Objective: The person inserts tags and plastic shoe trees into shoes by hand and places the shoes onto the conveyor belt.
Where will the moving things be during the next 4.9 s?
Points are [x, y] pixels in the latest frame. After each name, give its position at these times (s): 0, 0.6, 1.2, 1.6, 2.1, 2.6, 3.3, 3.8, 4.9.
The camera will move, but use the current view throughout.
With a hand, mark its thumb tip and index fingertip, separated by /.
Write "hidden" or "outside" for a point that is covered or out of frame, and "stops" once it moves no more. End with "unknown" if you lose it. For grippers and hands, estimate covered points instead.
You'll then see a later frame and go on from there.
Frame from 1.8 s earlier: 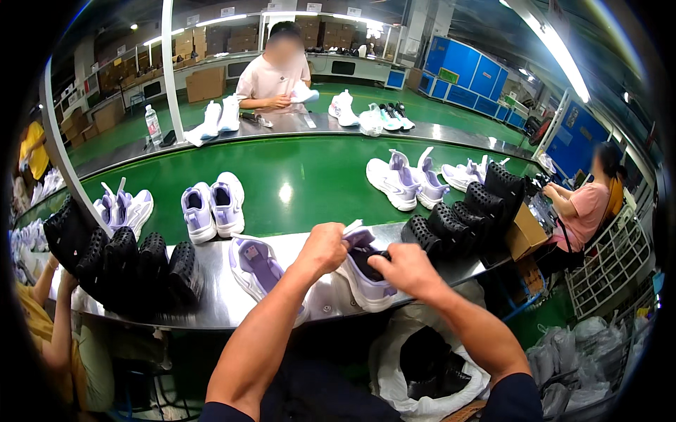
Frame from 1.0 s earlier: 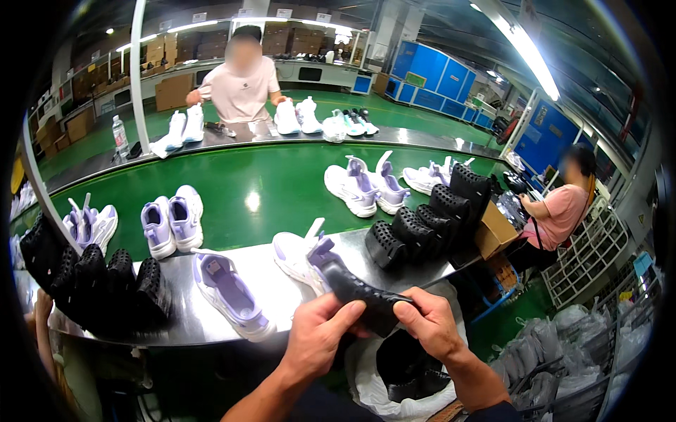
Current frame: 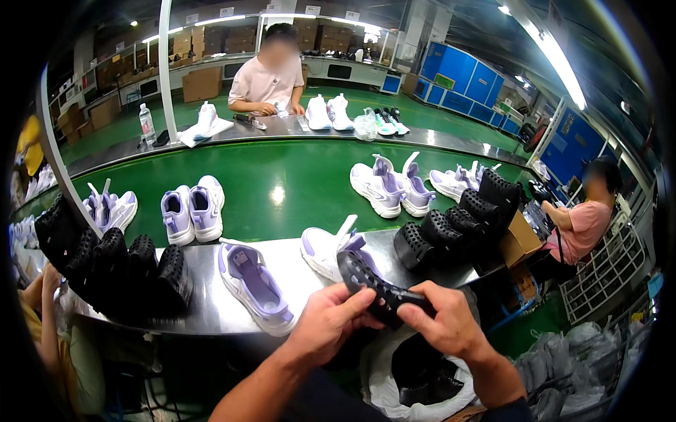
white and purple sneaker: [332, 256] [354, 282] [351, 263] [324, 266] [309, 269] stops
white and purple sneaker: [254, 285] [254, 285] [254, 285] [265, 274] [274, 274] [274, 274] [289, 286] [286, 289] [284, 273]
black plastic shoe tree: [380, 292] [367, 263] [365, 262] [310, 271] stops
black plastic shoe tree: hidden hidden hidden [81, 260] [99, 233] [258, 333] [293, 274] [290, 282] [286, 275]
left hand: [368, 287]/[376, 289] [355, 248]/[355, 239] [349, 309]/[333, 278] [293, 312]/[275, 288] [109, 253]/[91, 241] [250, 314]/[241, 288] [277, 250]/[274, 252] [272, 258]/[273, 260] [298, 321]/[278, 298]
right hand: [401, 307]/[412, 298] [368, 269]/[375, 265] [368, 268]/[376, 264] [336, 271]/[351, 264] [324, 314]/[324, 306] [276, 365]/[277, 330] [310, 279]/[334, 272] [295, 290]/[305, 272] [377, 246]/[384, 239]

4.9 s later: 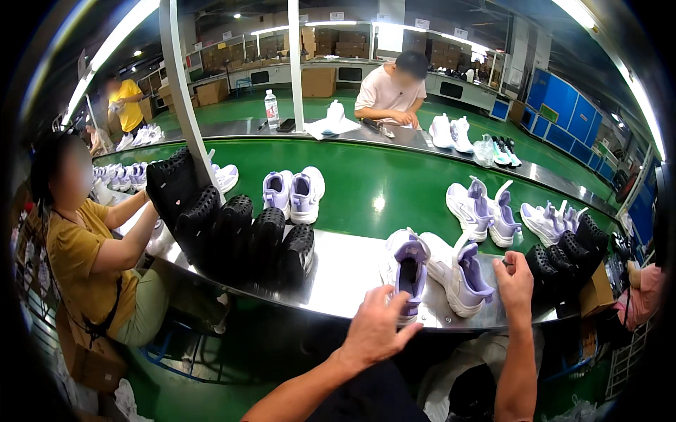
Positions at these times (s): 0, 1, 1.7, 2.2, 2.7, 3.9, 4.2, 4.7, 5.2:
white and purple sneaker: [457, 273] [457, 273] [385, 188] [360, 184] [326, 198] stops
white and purple sneaker: [406, 271] [332, 191] [328, 196] [317, 192] [291, 196] stops
white and purple sneaker: [469, 210] [469, 210] [469, 210] [469, 210] [469, 210] [407, 260] [411, 255] stops
white and purple sneaker: [502, 218] [502, 218] [502, 218] [502, 218] [502, 218] [502, 218] [502, 218] [448, 276] [460, 271]
black plastic shoe tree: [444, 270] [444, 270] [387, 184] [352, 181] [338, 194] hidden hidden hidden hidden
black plastic shoe tree: [408, 273] [329, 184] [327, 191] [314, 188] [307, 194] hidden hidden hidden hidden
black plastic shoe tree: hidden hidden hidden hidden [579, 221] [586, 233] [570, 224] [478, 268] [470, 260]
left hand: [409, 315]/[398, 292] [385, 242]/[383, 221] [404, 297]/[396, 274] [403, 301]/[399, 271] [399, 297]/[390, 275] [387, 272]/[374, 249] [378, 263]/[372, 251] [443, 249]/[441, 250] [454, 268]/[445, 233]
right hand: [485, 264]/[490, 259] [441, 290]/[445, 288] [381, 213]/[395, 186] [317, 220]/[321, 198] [390, 215]/[400, 186] [571, 253]/[584, 253] [564, 245]/[578, 249] [467, 274]/[484, 281] [462, 276]/[473, 277]

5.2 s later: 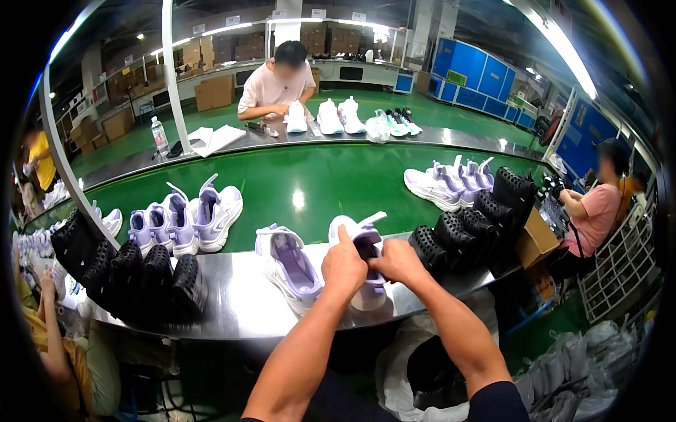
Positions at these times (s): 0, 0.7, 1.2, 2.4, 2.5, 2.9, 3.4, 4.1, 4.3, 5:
white and purple sneaker: [288, 268] [288, 268] [288, 268] [288, 268] [288, 268] [299, 281] [306, 287] [303, 285] [293, 281] [283, 291]
white and purple sneaker: [362, 266] [345, 260] stops
black plastic shoe tree: [368, 253] [334, 262] [334, 262] [334, 262] [334, 262] hidden hidden hidden hidden hidden
black plastic shoe tree: hidden [93, 272] [96, 274] [272, 299] [300, 284] [298, 266] [312, 274] [305, 282] [290, 275] hidden
left hand: [358, 262]/[339, 226] [270, 303]/[256, 280] [138, 268]/[113, 258] [275, 258]/[269, 245] [280, 246]/[265, 236] [289, 247]/[287, 249] [274, 272]/[280, 272] [305, 297]/[278, 257] [287, 289]/[269, 259] [280, 291]/[277, 265]
right hand: [371, 268]/[385, 265] [369, 266]/[385, 257] [314, 317]/[319, 311] [296, 331]/[330, 309] [312, 305]/[343, 294] [320, 272]/[337, 260] [323, 273]/[333, 262] [312, 294]/[330, 279] [301, 281]/[317, 273] [291, 284]/[273, 257]

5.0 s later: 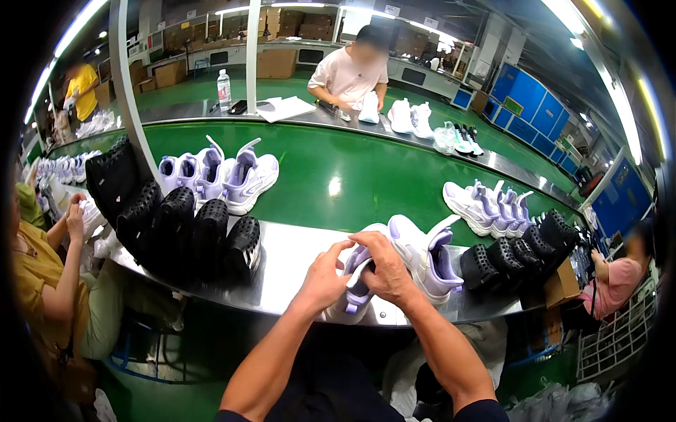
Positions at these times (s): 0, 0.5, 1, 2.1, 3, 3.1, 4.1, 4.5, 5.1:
white and purple sneaker: [357, 274] [366, 267] [348, 277] [329, 388] [306, 396] [305, 396] [314, 270] stops
white and purple sneaker: [425, 256] [425, 256] [425, 256] [425, 256] [425, 256] [425, 256] [425, 256] [402, 263] [412, 274]
black plastic shoe tree: hidden hidden hidden hidden hidden hidden hidden [402, 263] [410, 282]
left hand: [347, 274]/[350, 247] [343, 262]/[356, 249] [353, 294]/[355, 287] [285, 392]/[309, 362] [282, 401]/[319, 375] [282, 400]/[312, 373] [296, 278]/[296, 267] [394, 291]/[377, 274] [402, 260]/[405, 251]
right hand: [365, 269]/[355, 239] [396, 258]/[398, 255] [383, 260]/[384, 256] outside/[341, 421] [316, 410]/[328, 406] [318, 404]/[329, 400] [340, 287]/[353, 276] [416, 278]/[424, 270] [425, 270]/[424, 259]

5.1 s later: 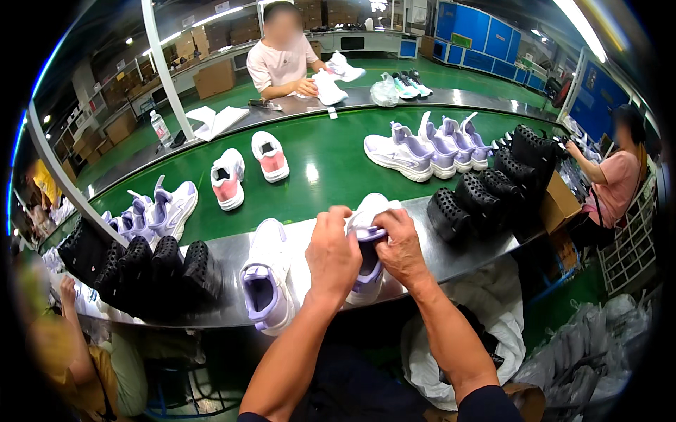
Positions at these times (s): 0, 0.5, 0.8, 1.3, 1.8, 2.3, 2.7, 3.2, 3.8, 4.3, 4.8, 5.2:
white and purple sneaker: [369, 245] [374, 243] [376, 242] [353, 257] [356, 254] [356, 256] [353, 257] [354, 251] [358, 258] [353, 258] stops
left hand: [349, 235]/[348, 225] [366, 246]/[377, 228] [369, 252]/[377, 243] [347, 266]/[349, 265] [352, 270]/[332, 272] [333, 253]/[332, 243] [345, 269]/[331, 270] [346, 263]/[331, 269] [332, 262]/[326, 252] [328, 281]/[318, 267] [347, 278]/[336, 259] [349, 278]/[336, 257]
right hand: [382, 237]/[376, 225] [361, 260]/[394, 233] [371, 266]/[387, 257] [363, 269]/[372, 263] [374, 271]/[366, 270] [377, 239]/[380, 248] [372, 256]/[372, 261] [361, 262]/[358, 268] [351, 271]/[370, 264] [357, 275]/[369, 262] [359, 267]/[352, 244] [368, 270]/[369, 238]

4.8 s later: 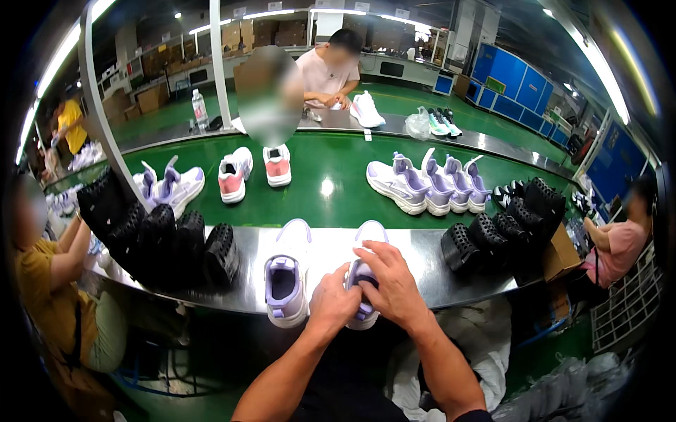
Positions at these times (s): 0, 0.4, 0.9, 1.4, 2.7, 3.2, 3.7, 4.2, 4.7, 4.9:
white and purple sneaker: [288, 272] [288, 272] [288, 272] [288, 272] [291, 185] [281, 174] stops
white and purple sneaker: [365, 270] [362, 270] [361, 271] [389, 289] [333, 198] [315, 179] stops
white and pink sneaker: [277, 165] [277, 165] [277, 165] [277, 165] [277, 165] [277, 165] [264, 152] [237, 170] [232, 173] [232, 173]
white and purple sneaker: [397, 185] [397, 185] [397, 185] [397, 185] [397, 185] [397, 185] [397, 185] [397, 185] [379, 190] [373, 190]
white and purple sneaker: [436, 189] [436, 189] [436, 189] [436, 189] [436, 189] [436, 189] [436, 189] [436, 189] [420, 189] [412, 191]
left hand: [358, 286]/[350, 269] [360, 286]/[352, 265] [355, 275]/[355, 269] [331, 323]/[329, 316] [324, 219]/[317, 210] [324, 267]/[311, 247] [330, 273]/[317, 253] [330, 276]/[317, 254] [325, 272]/[312, 253] [325, 271]/[312, 251]
right hand: [371, 278]/[370, 256] [378, 283]/[386, 254] [384, 285]/[392, 284] [358, 339]/[404, 306] [376, 289]/[388, 281] [381, 231]/[385, 222] [255, 174]/[252, 161] [238, 192]/[228, 179] [402, 215]/[399, 189] [385, 208]/[390, 195]

